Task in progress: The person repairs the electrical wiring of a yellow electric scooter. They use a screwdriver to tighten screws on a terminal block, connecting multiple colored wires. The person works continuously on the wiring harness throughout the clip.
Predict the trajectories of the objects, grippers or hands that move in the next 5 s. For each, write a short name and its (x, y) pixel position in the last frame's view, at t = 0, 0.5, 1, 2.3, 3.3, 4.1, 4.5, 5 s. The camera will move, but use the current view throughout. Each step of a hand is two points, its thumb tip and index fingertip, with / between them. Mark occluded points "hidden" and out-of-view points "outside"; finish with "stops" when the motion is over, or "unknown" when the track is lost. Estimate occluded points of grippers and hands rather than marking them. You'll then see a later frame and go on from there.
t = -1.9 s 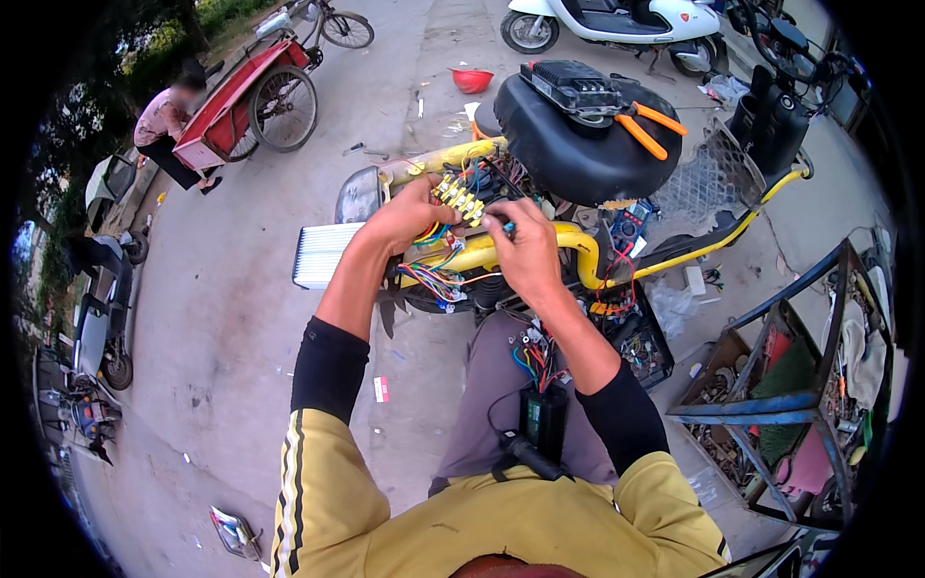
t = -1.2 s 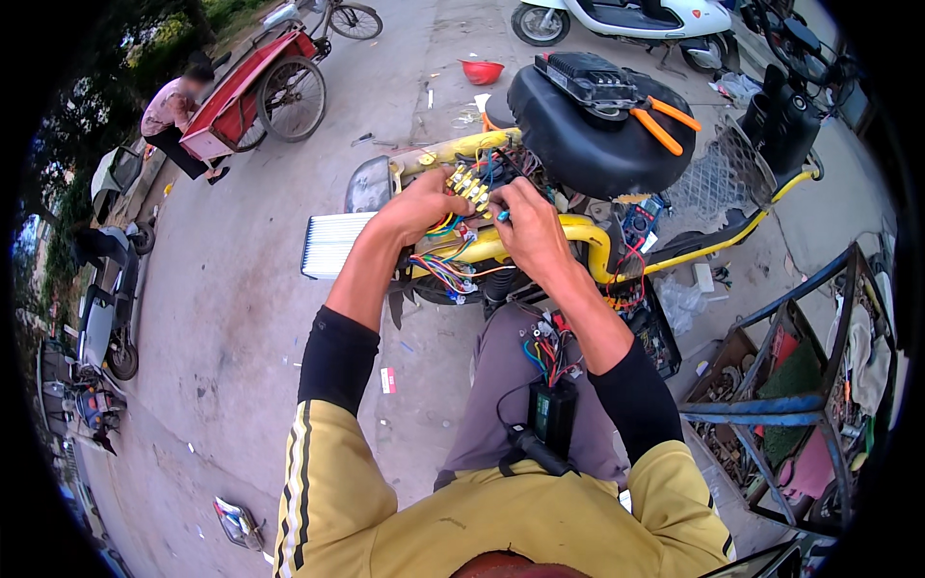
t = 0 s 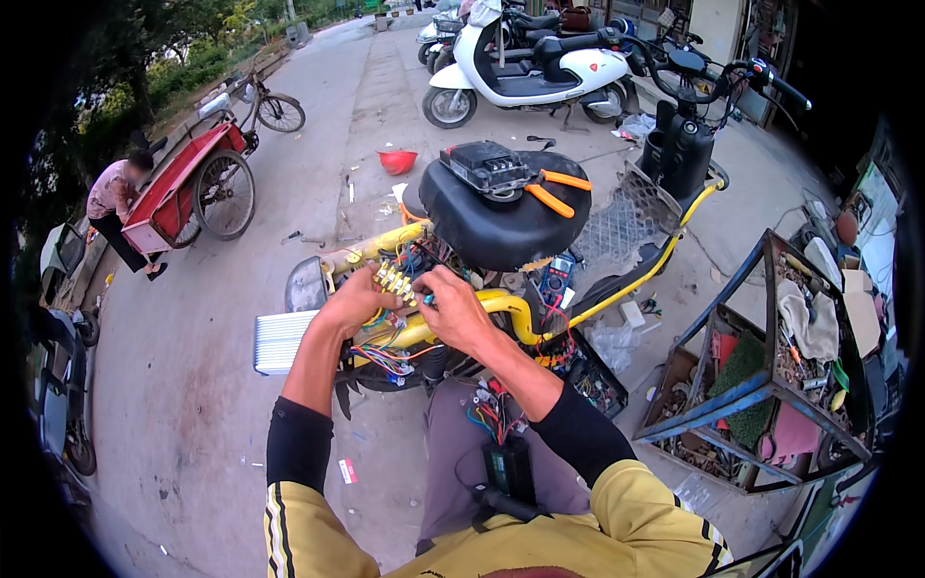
teal-handled screwdriver: (428, 299) (429, 297) (424, 300) (435, 298) (563, 215) (542, 215) (467, 336) (465, 335)
right hand: (416, 299)/(421, 288) (419, 297)/(424, 287) (414, 300)/(421, 288) (426, 296)/(427, 283) (546, 209)/(549, 200) (515, 214)/(520, 205) (432, 272)/(437, 292) (426, 276)/(435, 288)

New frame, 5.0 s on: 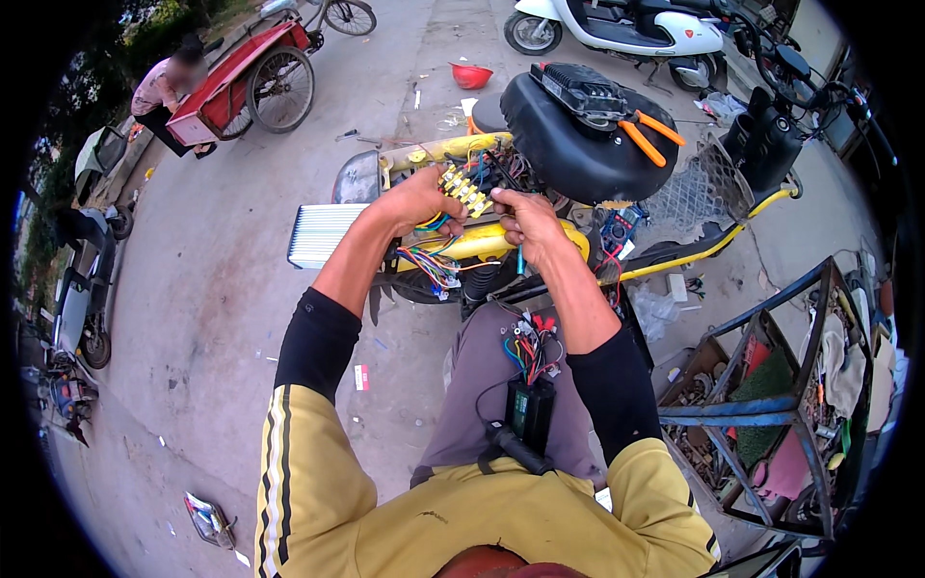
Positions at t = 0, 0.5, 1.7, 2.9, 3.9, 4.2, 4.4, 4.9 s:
left hand: (464, 213)/(457, 181) (463, 211)/(460, 186) (462, 217)/(468, 189) (450, 222)/(442, 169) (470, 212)/(462, 187) stops

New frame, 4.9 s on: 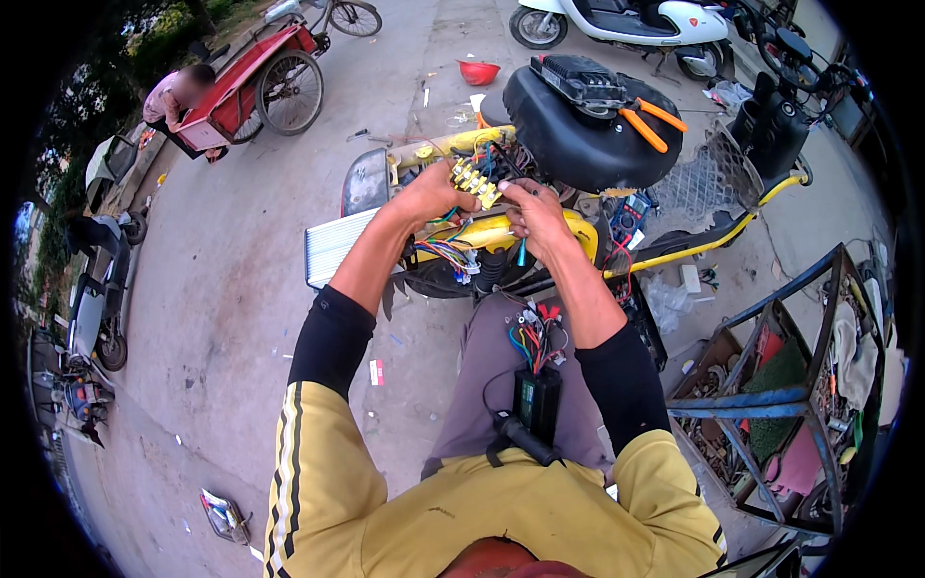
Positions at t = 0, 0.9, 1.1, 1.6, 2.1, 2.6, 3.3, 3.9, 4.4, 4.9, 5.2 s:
black tester box with colored leads: (536, 402) (536, 402) (536, 402) (536, 402) (536, 402) (536, 402) (512, 402) (516, 396) stops
left hand: (480, 205)/(474, 182) (435, 217)/(433, 185) (461, 305)/(459, 291) (475, 375)/(472, 372) (424, 374)/(407, 344) (472, 337)/(465, 324) (486, 339)/(486, 333) (506, 314)/(504, 307) (495, 308)/(499, 295) (493, 305)/(499, 305) (499, 321)/(507, 322)

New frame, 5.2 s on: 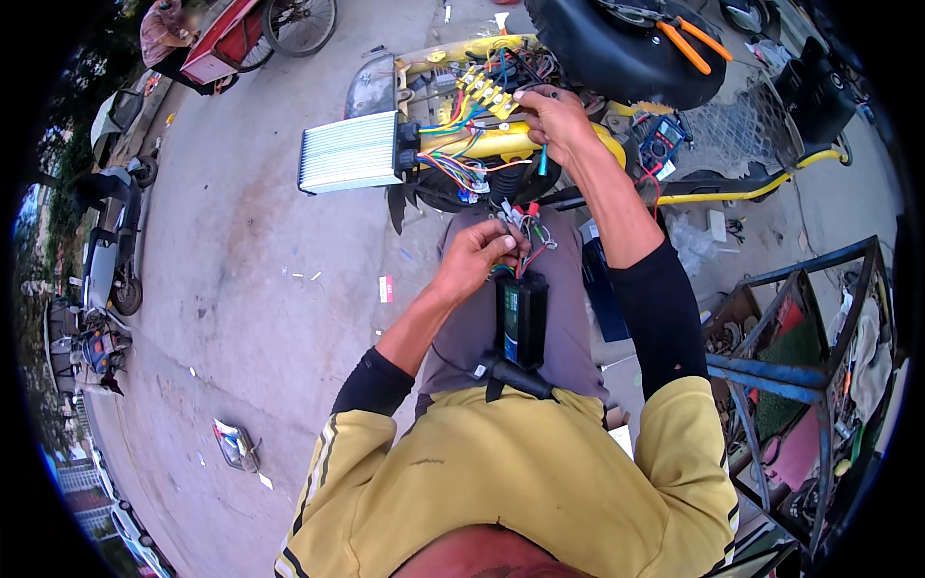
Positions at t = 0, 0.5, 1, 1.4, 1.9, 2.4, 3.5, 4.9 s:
teal-handled screwdriver: (543, 160) (544, 163) (545, 162) (549, 163) (546, 164) (544, 162) (547, 166) (581, 144)
black tester box with colored leads: (522, 318) (527, 307) (521, 268) (518, 251) (520, 256) (515, 257) (519, 240) (517, 238)
left hand: (512, 238)/(521, 240) (522, 225)/(535, 209) (503, 174)/(504, 169) (501, 146)/(495, 141) (492, 150)/(488, 136) (482, 164)/(476, 157) (491, 134)/(485, 132) (487, 138)/(491, 128)
right hand: (513, 94)/(520, 96) (515, 95)/(521, 99) (512, 98)/(517, 102) (513, 101)/(519, 104) (511, 100)/(516, 103) (511, 98)/(516, 100) (510, 106)/(514, 106) (557, 122)/(562, 112)

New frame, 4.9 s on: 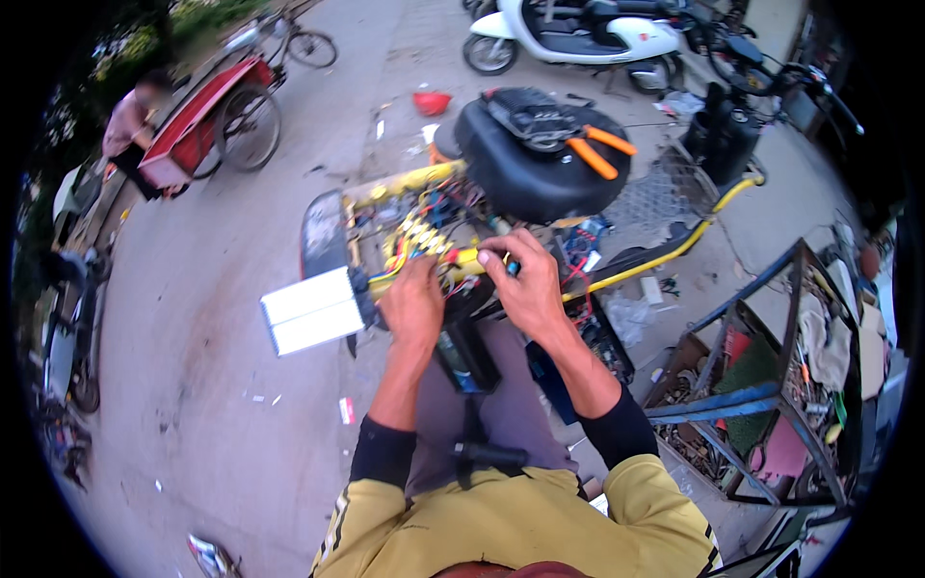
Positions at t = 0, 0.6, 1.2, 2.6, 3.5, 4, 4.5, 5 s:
teal-handled screwdriver: (512, 266) (582, 160) (585, 153) (469, 253) (469, 250) (467, 253) (460, 240) (475, 247)
left hand: (429, 269)/(432, 259) (436, 265)/(438, 257) (439, 266)/(442, 255) (446, 266)/(444, 258) (444, 265)/(443, 257) (441, 266)/(440, 258) (446, 269)/(441, 258) (447, 275)/(443, 263)
right hand: (489, 250)/(492, 240) (580, 162)/(580, 150) (573, 148)/(582, 144) (453, 245)/(462, 239) (452, 245)/(456, 238) (455, 245)/(451, 237) (447, 243)/(449, 235) (454, 247)/(455, 240)

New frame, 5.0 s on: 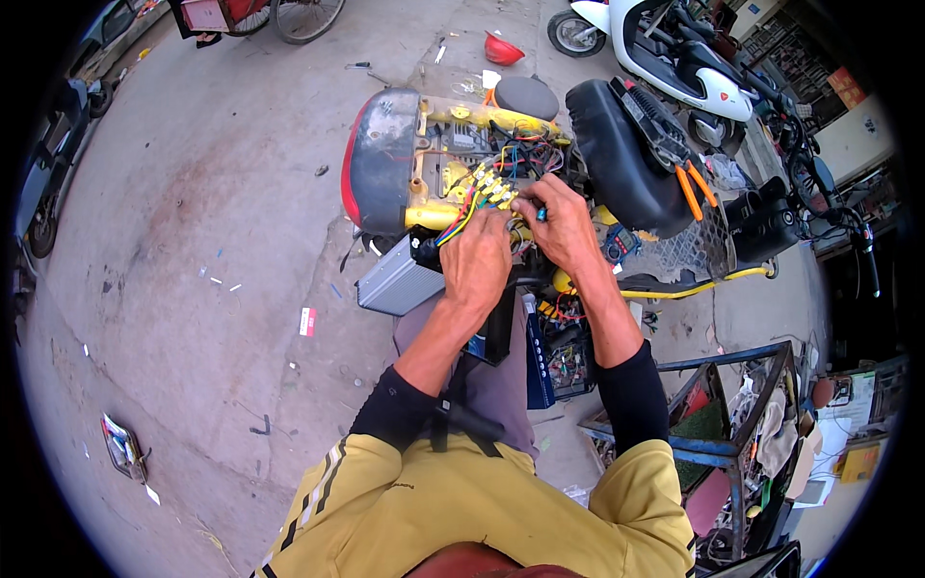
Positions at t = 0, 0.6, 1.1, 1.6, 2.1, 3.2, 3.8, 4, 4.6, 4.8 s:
teal-handled screwdriver: (542, 214) (540, 221) (537, 222) (541, 233) (538, 231) (532, 229) stops
left hand: (502, 229)/(504, 215) (501, 232)/(502, 219) (497, 242)/(499, 226) (497, 244)/(501, 227) (498, 241)/(502, 224) (488, 250)/(486, 234) (480, 241)/(473, 235) (482, 246)/(476, 238) (448, 236)/(445, 228) (448, 234)/(447, 228)

